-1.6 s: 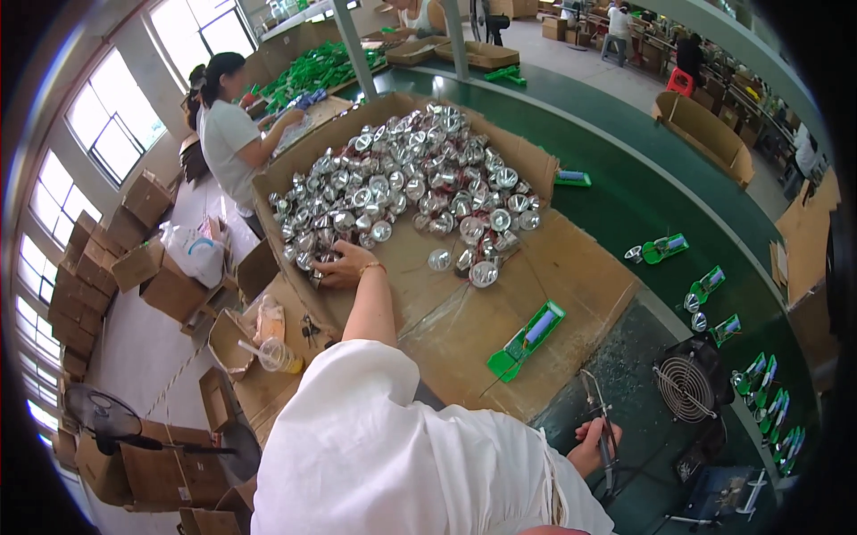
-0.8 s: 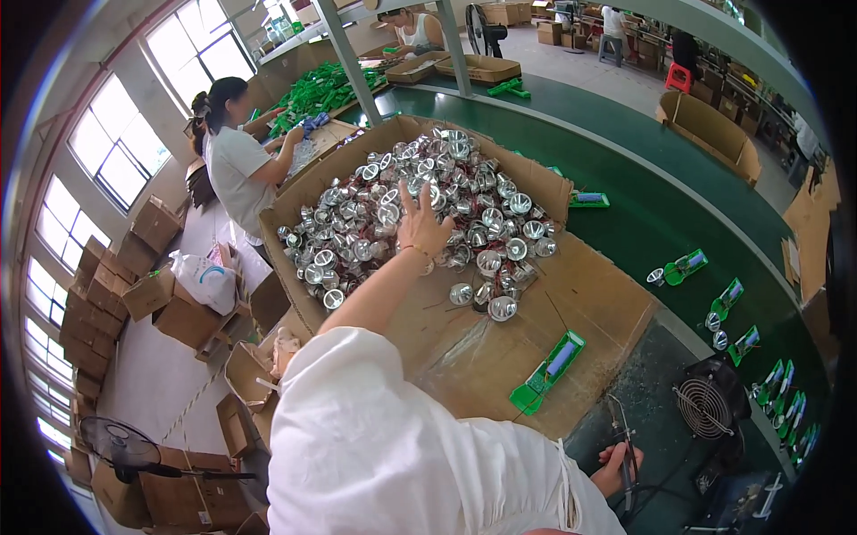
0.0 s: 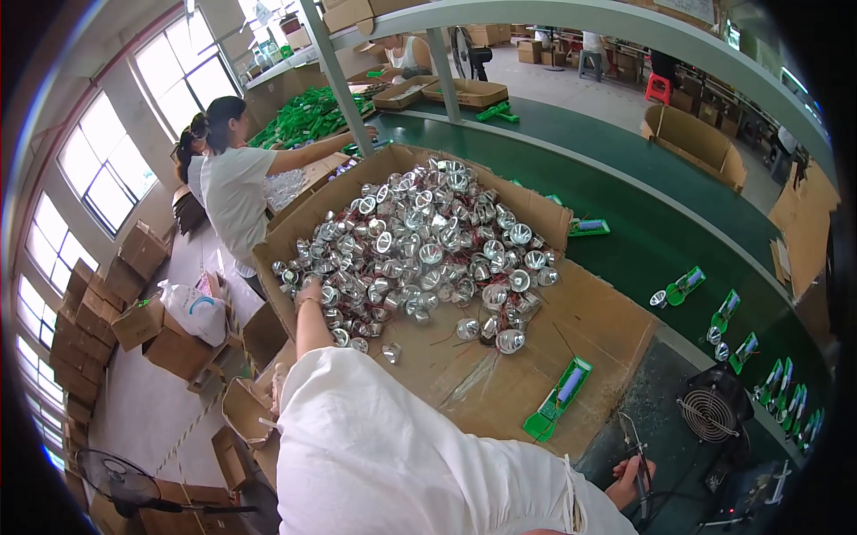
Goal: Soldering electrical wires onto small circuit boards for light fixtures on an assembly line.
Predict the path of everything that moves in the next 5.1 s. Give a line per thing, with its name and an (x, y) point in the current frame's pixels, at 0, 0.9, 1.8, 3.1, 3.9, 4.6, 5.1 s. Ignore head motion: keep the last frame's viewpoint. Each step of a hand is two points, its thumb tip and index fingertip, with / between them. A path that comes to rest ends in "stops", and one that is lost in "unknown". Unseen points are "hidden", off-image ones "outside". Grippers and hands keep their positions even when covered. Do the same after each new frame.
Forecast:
soldering iron: (640, 479) (638, 472) (639, 478) (649, 476) (655, 477) (655, 470) (654, 464)
pile of silver reflector cups: (415, 251) (412, 245) (437, 257) (439, 263) (448, 273) (444, 266) (449, 257)
left hand: (317, 274)/(316, 286) (329, 245)/(341, 249) (433, 200)/(430, 186) (338, 220)/(335, 224) (321, 236)/(313, 238) (360, 194)/(376, 195) (402, 183)/(410, 185)
right hand: (642, 456)/(637, 458) (635, 453)/(634, 455) (634, 456)/(634, 458) (652, 459)/(649, 464) (658, 460)/(656, 462) (657, 454)/(657, 459) (656, 451)/(654, 455)

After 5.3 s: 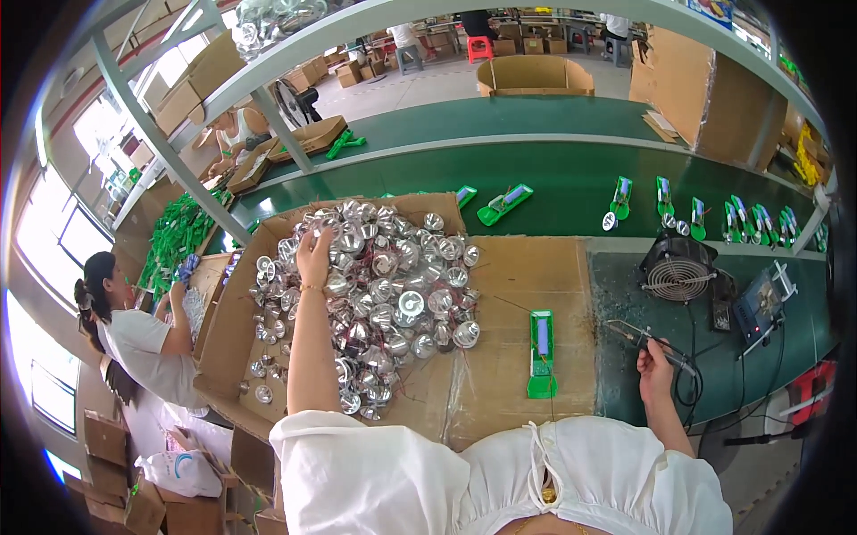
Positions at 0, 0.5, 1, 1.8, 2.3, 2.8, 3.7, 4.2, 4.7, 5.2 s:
soldering iron: (666, 352) (657, 351) (653, 362) (652, 376) (616, 389) (615, 387) (625, 394) (616, 381) stops
wired silver reflector cup: hidden hidden hidden (492, 363) (523, 407) (525, 410) (523, 399) (529, 402) stops
pile of silver reflector cups: (368, 297) (385, 308) stops
left hand: (326, 228)/(320, 229) (407, 199)/(382, 175) (554, 385)/(559, 357) (485, 349)/(482, 346) (536, 370)/(532, 372) (536, 371)/(530, 373) (522, 383)/(521, 378) (536, 365)/(529, 370) stops
right hand: (653, 337)/(654, 341) (645, 342)/(644, 346) (639, 353)/(637, 352) (633, 372)/(635, 367) (596, 386)/(604, 382) (598, 383)/(606, 380) (608, 389)/(614, 385) (595, 376)/(601, 373) (592, 375)/(599, 372) (599, 378)/(606, 375)

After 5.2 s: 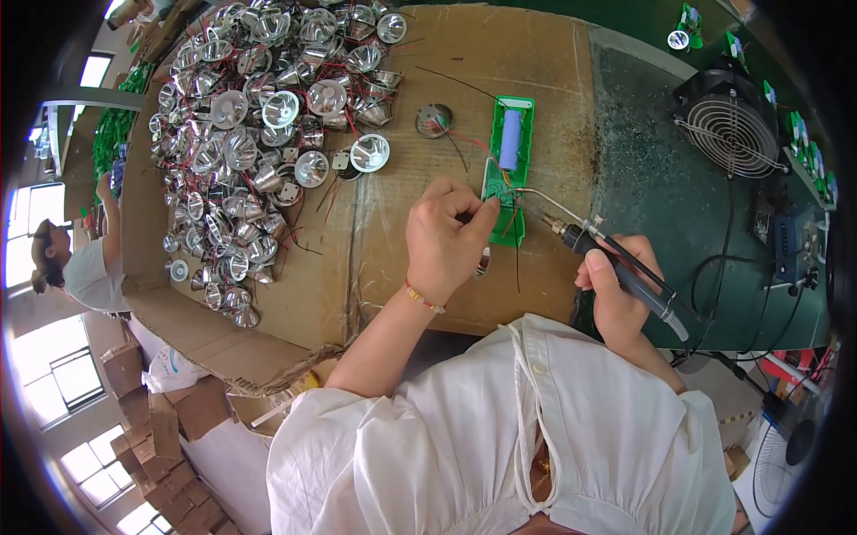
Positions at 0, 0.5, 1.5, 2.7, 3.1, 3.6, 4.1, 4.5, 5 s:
soldering iron: (619, 270) (652, 275) (668, 255) (633, 271) (630, 251) (637, 255) (637, 261) (632, 262) (640, 264)
green housing with battery: (508, 170) (508, 170) (551, 88) (685, 29) stops
wired silver reflector cup: (481, 262) (656, 30) stops
wired silver reflector cup: (433, 120) (433, 120) (433, 120) (471, 192) (473, 190) hidden hidden hidden hidden
left hand: (491, 202)/(481, 216) (469, 204)/(465, 207) (536, 135)/(517, 95) (498, 179)/(491, 187) (499, 175)/(491, 188) (499, 177)/(491, 189) (504, 178)/(493, 187) (516, 177)/(501, 182) (519, 176)/(504, 182)
right hand: (593, 252)/(604, 248) (630, 253)/(636, 248) (649, 232)/(654, 231) (605, 249)/(617, 247) (601, 230)/(609, 228) (614, 226)/(620, 228) (614, 235)/(619, 234) (608, 237)/(614, 236) (618, 235)/(623, 236)

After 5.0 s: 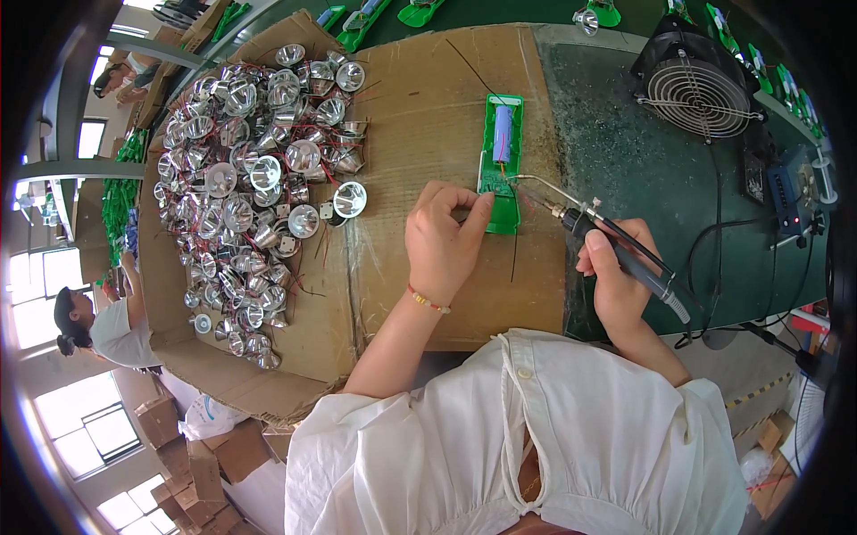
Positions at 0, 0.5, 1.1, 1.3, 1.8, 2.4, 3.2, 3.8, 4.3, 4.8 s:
soldering iron: (619, 254) (647, 247) (648, 245) (652, 240) (657, 239) (620, 265) (623, 274) (620, 269) (616, 279) (616, 281)
green housing with battery: (420, 11) (420, 11) outside (467, 36) (506, 177) stops
left hand: (487, 194)/(475, 202) (469, 200)/(463, 206) (441, 15)/(425, 4) (463, 78)/(449, 62) (358, 96)/(353, 90) (482, 212)/(474, 220) (501, 209)/(486, 212) (498, 207)/(484, 213) (479, 207)/(464, 214) (480, 234)/(480, 227)
right hand: (589, 231)/(597, 231) (619, 222)/(624, 223) (619, 224)/(628, 225) (626, 218)/(632, 219) (633, 207)/(635, 210) (588, 251)/(598, 245) (594, 257)/(607, 253) (591, 253)/(602, 251) (591, 260)/(598, 258) (591, 263)/(598, 260)

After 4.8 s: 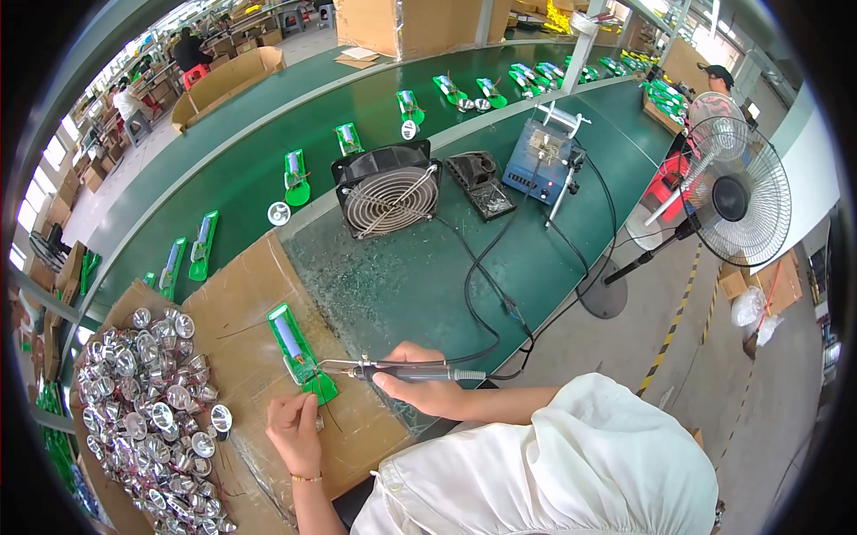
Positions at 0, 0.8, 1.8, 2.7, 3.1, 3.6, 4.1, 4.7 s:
soldering iron: (410, 372) (410, 362) (399, 359) (439, 330) (425, 331) (425, 340) (418, 330) (414, 321)
green housing with battery: (300, 353) (300, 353) (300, 353) (300, 353) (271, 239) (286, 185) stops
green housing with battery: (204, 245) (204, 245) (204, 245) (204, 245) (204, 245) (220, 228) (267, 340) (284, 371)
wired silver reflector cup: (319, 421) hidden (325, 424) (313, 430) (270, 309) (268, 224) stops
left hand: (312, 403)/(309, 399) (310, 388)/(309, 393) (310, 389)/(311, 394) (297, 399)/(296, 401) (262, 280)/(261, 286) (225, 227)/(217, 198) (286, 362)/(261, 335) (253, 421)/(224, 413)
right hand: (379, 375)/(387, 369) (383, 366)/(389, 358) (372, 360)/(379, 354) (408, 326)/(415, 327) (398, 329)/(405, 328) (396, 336)/(404, 332) (389, 327)/(396, 324) (387, 321)/(397, 319)

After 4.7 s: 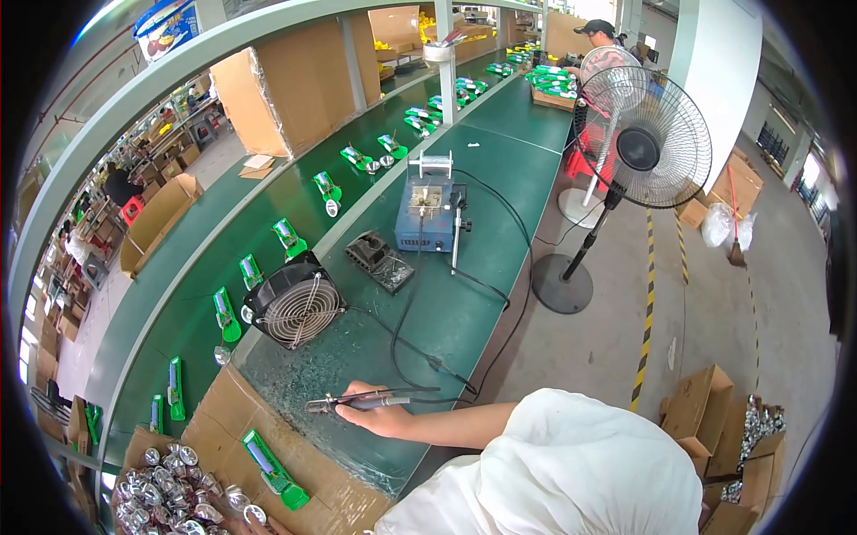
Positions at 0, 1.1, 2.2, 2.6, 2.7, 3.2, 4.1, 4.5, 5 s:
soldering iron: (362, 401) (374, 399) (347, 456) (345, 452) (345, 455) (345, 453) stops
left hand: (269, 516)/(244, 515) (275, 530)/(269, 521) (293, 490)/(295, 492) stops
right hand: (338, 409)/(348, 404) (345, 404)/(353, 403) (327, 466)/(335, 458) (326, 463)/(334, 453) (326, 464)/(334, 455) (327, 462)/(334, 453) stops

